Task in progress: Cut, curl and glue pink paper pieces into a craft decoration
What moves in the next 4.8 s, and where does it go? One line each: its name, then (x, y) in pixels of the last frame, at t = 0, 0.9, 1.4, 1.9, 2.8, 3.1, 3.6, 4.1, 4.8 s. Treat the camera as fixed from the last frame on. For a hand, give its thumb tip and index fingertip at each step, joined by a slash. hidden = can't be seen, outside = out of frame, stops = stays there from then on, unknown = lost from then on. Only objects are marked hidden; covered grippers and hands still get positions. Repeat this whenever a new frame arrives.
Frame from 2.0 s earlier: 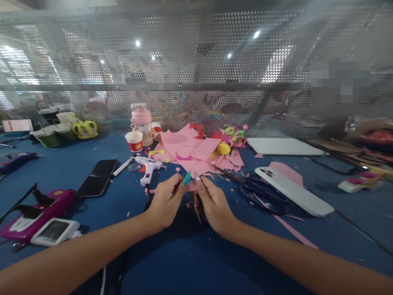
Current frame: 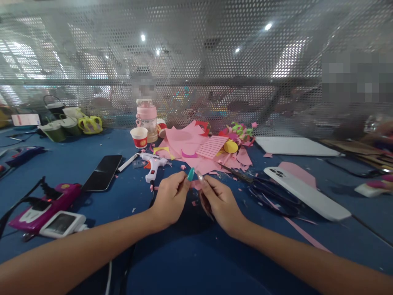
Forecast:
small folded pink paper piece: (196, 185) (197, 189) (196, 189) hidden hidden (197, 190) (201, 183) (199, 183) (198, 193)
left hand: (190, 177)/(184, 190) (197, 178)/(191, 192) (198, 179)/(196, 191) (194, 180)/(191, 191) (197, 183)/(192, 195) (194, 178)/(191, 191) (197, 181)/(191, 193) (193, 177)/(190, 190) (198, 181)/(192, 192)
right hand: (198, 178)/(202, 194) (199, 180)/(199, 195) (197, 182)/(197, 198) (196, 183)/(194, 206) (194, 186)/(194, 208) (197, 182)/(196, 205) (201, 173)/(204, 199) (203, 175)/(200, 198) (193, 183)/(196, 211)

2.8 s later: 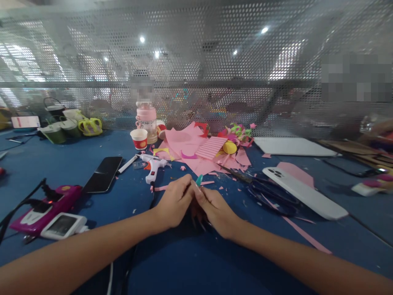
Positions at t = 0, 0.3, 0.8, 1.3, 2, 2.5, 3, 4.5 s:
left hand: (197, 184)/(192, 195) (193, 179)/(191, 192) (197, 182)/(191, 194) (193, 178)/(190, 191) (197, 182)/(192, 193) (194, 180)/(191, 193) (190, 176)/(186, 190) (195, 181)/(193, 192)
right hand: (194, 187)/(194, 209) (197, 182)/(196, 206) (201, 174)/(204, 199) (203, 176)/(200, 199) (193, 184)/(196, 211) (199, 179)/(197, 197) (196, 182)/(202, 199) (196, 185)/(196, 205)

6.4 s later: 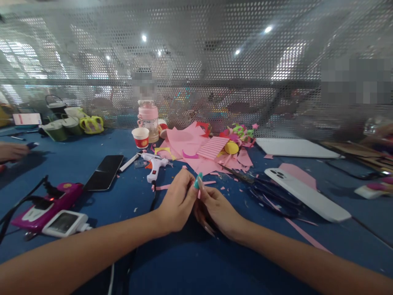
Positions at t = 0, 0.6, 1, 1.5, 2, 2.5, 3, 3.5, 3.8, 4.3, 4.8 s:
small folded pink paper piece: (199, 194) (198, 187) (198, 186) (196, 187) (196, 188) (197, 190) (197, 186) stops
left hand: (197, 181)/(195, 191) (195, 176)/(192, 186) (194, 176)/(192, 187) (192, 176)/(189, 189) (192, 176)/(187, 189) (200, 179)/(197, 191) (206, 186)/(200, 192) (196, 174)/(195, 188) (198, 177)/(196, 191) (195, 178)/(196, 190) (195, 181)/(194, 194)
right hand: (197, 185)/(196, 208) (199, 180)/(196, 201) (199, 182)/(201, 198) (198, 182)/(203, 200) (199, 184)/(203, 201) (198, 184)/(200, 199) (201, 184)/(205, 200) (200, 180)/(201, 194) (199, 178)/(199, 192) (199, 179)/(199, 193) (199, 180)/(199, 196)

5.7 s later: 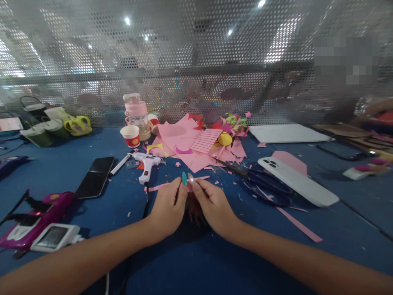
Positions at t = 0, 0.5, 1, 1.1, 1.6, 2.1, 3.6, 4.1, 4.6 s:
small folded pink paper piece: (189, 187) (189, 186) (190, 187) (189, 188) (190, 190) (189, 187) (192, 190) (194, 189) (198, 185)
right hand: (190, 181)/(191, 197) (192, 181)/(191, 196) (190, 182)/(192, 196) (190, 182)/(194, 197) (188, 181)/(194, 194) (189, 180)/(192, 193) (192, 183)/(193, 195) (195, 178)/(196, 193) (193, 175)/(198, 190)

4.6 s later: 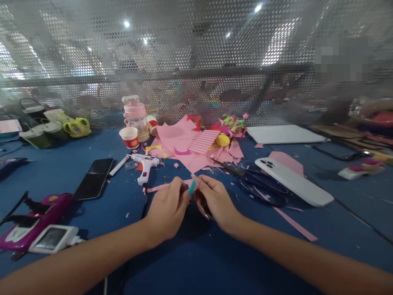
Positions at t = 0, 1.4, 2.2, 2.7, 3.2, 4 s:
small folded pink paper piece: (196, 186) (192, 189) (188, 190) (190, 194) (191, 196) (193, 198)
left hand: (188, 187)/(186, 195) (189, 189)/(190, 198) (184, 182)/(187, 199) (185, 186)/(189, 204) (185, 190)/(185, 209) (186, 193)/(184, 215)
right hand: (191, 176)/(196, 191) (191, 176)/(193, 194) (189, 183)/(189, 197) (192, 186)/(187, 196) (192, 187)/(183, 194) (193, 189)/(186, 200)

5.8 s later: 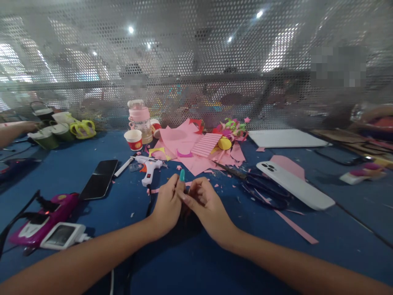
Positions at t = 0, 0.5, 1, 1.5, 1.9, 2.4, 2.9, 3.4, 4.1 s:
left hand: (183, 178)/(182, 190) (178, 175)/(182, 187) (185, 181)/(185, 194) (185, 184)/(185, 197) (184, 188)/(189, 195) (183, 182)/(186, 193) (187, 178)/(186, 190) (188, 180)/(187, 191) (184, 186)/(188, 193)
right hand: (182, 193)/(191, 192) (186, 188)/(197, 185) (191, 182)/(196, 188) (191, 185)/(191, 198) (191, 190)/(191, 203) (196, 182)/(195, 197) (191, 181)/(191, 193) (191, 180)/(191, 192) (190, 185)/(191, 196)

